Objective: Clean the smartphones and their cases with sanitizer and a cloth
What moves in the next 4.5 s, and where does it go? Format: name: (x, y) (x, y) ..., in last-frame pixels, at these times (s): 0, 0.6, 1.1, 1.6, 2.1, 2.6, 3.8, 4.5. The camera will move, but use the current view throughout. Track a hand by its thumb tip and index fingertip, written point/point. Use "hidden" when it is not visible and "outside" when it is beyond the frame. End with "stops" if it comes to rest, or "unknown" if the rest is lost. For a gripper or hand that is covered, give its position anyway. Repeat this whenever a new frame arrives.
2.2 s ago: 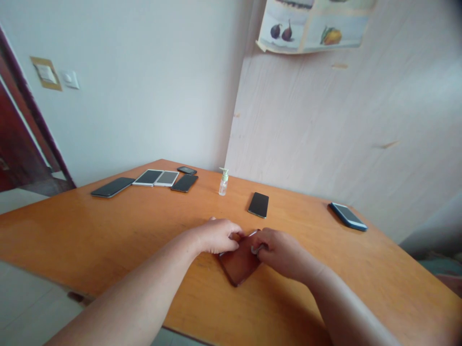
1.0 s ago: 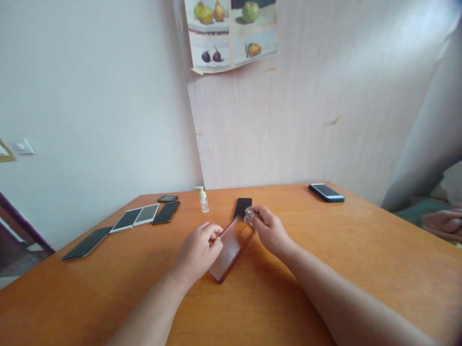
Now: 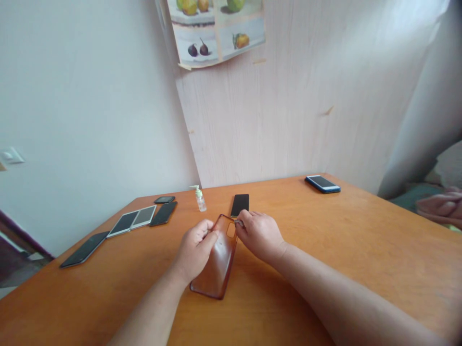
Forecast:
translucent brown phone case: (216, 258) (218, 254) (209, 238) (219, 247) (213, 240) (208, 234) (213, 217) (213, 216)
small grey-white cleaning cloth: (238, 222) (241, 236) (236, 272) (237, 224) (236, 251) (236, 265) (241, 233) (242, 228)
left hand: (220, 231)/(218, 240) (219, 231)/(218, 237) (202, 221)/(202, 225) (216, 226)/(214, 235) (206, 222)/(207, 226) (196, 219)/(198, 222) (199, 217)/(204, 219) (203, 218)/(204, 213)
right hand: (239, 223)/(242, 226) (236, 223)/(244, 234) (225, 256)/(232, 263) (236, 223)/(240, 234) (229, 240)/(236, 248) (227, 254)/(233, 261) (232, 225)/(237, 235) (234, 222)/(240, 232)

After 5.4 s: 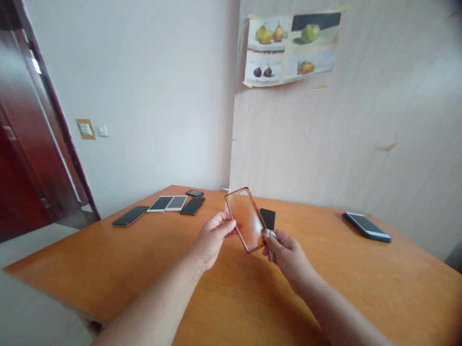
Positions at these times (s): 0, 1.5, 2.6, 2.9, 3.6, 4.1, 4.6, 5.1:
translucent brown phone case: (246, 220) (249, 217) (251, 240) (257, 254) (258, 265) (264, 275) (261, 279) (262, 271)
small grey-white cleaning cloth: (271, 243) (270, 246) (281, 236) (276, 229) (274, 242) (267, 246) (261, 258) (262, 247)
left hand: (236, 221)/(236, 221) (242, 229)/(238, 223) (238, 232)/(240, 233) (243, 243)/(245, 246) (250, 288)/(246, 253) (251, 288)/(251, 247) (233, 259)/(236, 259) (242, 251)/(244, 247)
right hand: (265, 233)/(265, 245) (264, 234)/(266, 246) (278, 226)/(278, 234) (276, 229)/(276, 239) (275, 242)/(278, 246) (267, 245)/(269, 250) (260, 258)/(260, 259) (262, 248)/(260, 251)

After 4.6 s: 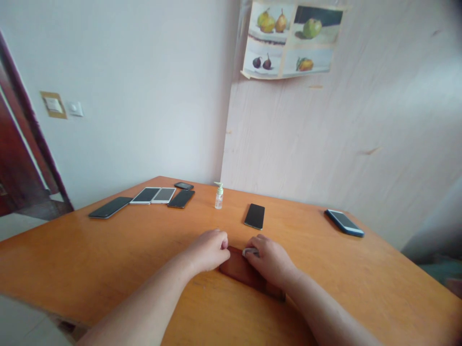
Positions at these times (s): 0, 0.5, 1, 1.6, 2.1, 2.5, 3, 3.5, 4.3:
translucent brown phone case: (249, 272) (251, 265) (253, 274) (237, 230) (236, 219) (239, 222) (245, 231) (243, 226) (231, 211)
small grey-white cleaning cloth: (250, 252) (251, 242) (248, 238) (265, 236) (266, 237) stops
left hand: (222, 253)/(225, 253) (231, 246)/(234, 241) (238, 243)/(241, 240) (217, 216)/(219, 214) (214, 212)/(214, 208) (219, 216)/(216, 209) (242, 257)/(235, 218) (244, 241)/(236, 224) (216, 205)/(237, 224)
right hand: (249, 252)/(249, 253) (252, 243)/(249, 245) (250, 241)/(247, 242) (264, 229)/(264, 236) (268, 222)/(259, 226) (267, 222)/(261, 227) (267, 224)/(264, 230) (270, 222)/(265, 226) (267, 226)/(265, 230)

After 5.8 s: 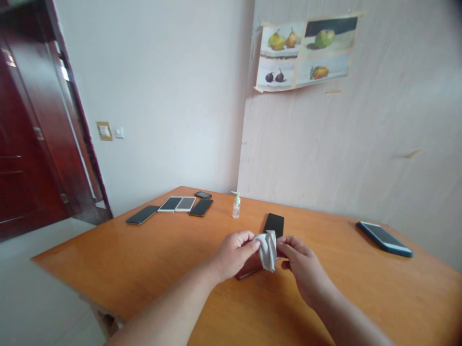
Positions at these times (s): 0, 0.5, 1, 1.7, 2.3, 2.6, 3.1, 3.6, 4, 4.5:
translucent brown phone case: (253, 263) (253, 263) (253, 263) (253, 263) (258, 260) (257, 256) (261, 268) (261, 267) (259, 268) (263, 270)
small grey-white cleaning cloth: (267, 250) (264, 247) (268, 255) (275, 246) (286, 242) (289, 240) (279, 251) (273, 258) (269, 263) (283, 257)
left hand: (262, 244)/(259, 251) (262, 243)/(259, 248) (270, 263)/(264, 258) (260, 245)/(259, 248) (257, 251)/(251, 238) (253, 277)/(241, 238) (255, 289)/(246, 253) (251, 291)/(247, 259) (251, 292)/(248, 263) (252, 293)/(250, 261)
right hand: (277, 243)/(277, 246) (269, 251)/(269, 258) (272, 244)/(275, 248) (277, 248)/(273, 247) (290, 240)/(284, 239) (292, 240)/(286, 240) (283, 251)/(281, 251) (261, 275)/(258, 282) (276, 266)/(269, 268) (286, 258)/(280, 259)

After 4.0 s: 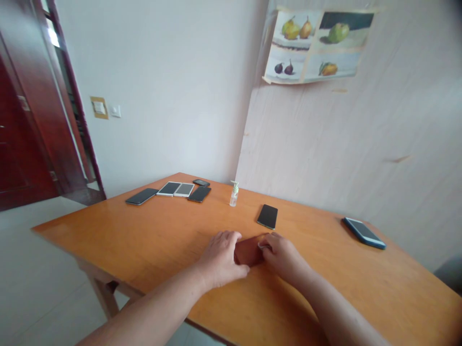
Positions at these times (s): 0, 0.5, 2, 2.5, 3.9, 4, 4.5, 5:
translucent brown phone case: (253, 250) (256, 251) (263, 251) (257, 250) (254, 250) (256, 249) (254, 248) (260, 248)
small grey-white cleaning cloth: (261, 247) (274, 243) hidden (251, 254) (257, 260) (273, 247) (254, 258) (242, 251)
left hand: (244, 269)/(243, 245) (245, 270)/(245, 244) (246, 273)/(244, 230) (244, 269)/(243, 235) (244, 268)/(245, 243) stops
right hand: (267, 249)/(261, 251) (276, 244)/(272, 244) (255, 259)/(242, 260) (261, 258)/(251, 260) (262, 256)/(258, 258) (276, 247)/(273, 249) (259, 254)/(251, 256) (248, 254)/(237, 251)

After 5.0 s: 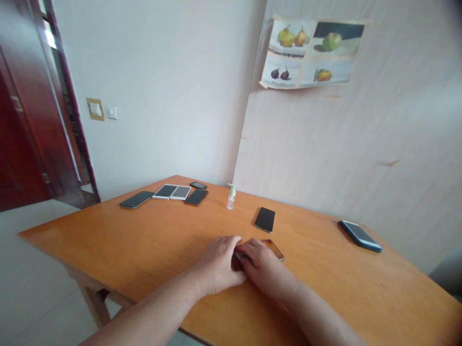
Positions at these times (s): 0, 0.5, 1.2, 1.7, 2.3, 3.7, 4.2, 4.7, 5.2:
translucent brown phone case: (257, 253) (249, 260) (248, 259) (251, 258) (254, 245) (253, 238) (251, 236) (251, 241) (250, 247)
small grey-white cleaning cloth: (239, 256) (243, 255) (248, 255) (266, 265) (265, 235) (283, 229) (273, 240) (276, 242) (277, 242)
left hand: (241, 273)/(244, 247) (242, 277)/(243, 238) (242, 277)/(242, 239) (241, 274)/(243, 243) (245, 244)/(245, 254) (236, 232)/(233, 243) (235, 230)/(232, 240) (234, 232)/(233, 238) (237, 241)/(235, 245)
right hand: (245, 259)/(234, 256) (250, 251)/(240, 252) (255, 255)/(247, 256) (265, 253)/(261, 255) (267, 234)/(261, 230) (287, 226)/(280, 224) (276, 237)/(272, 235) (280, 239)/(275, 238) (278, 238)/(276, 235)

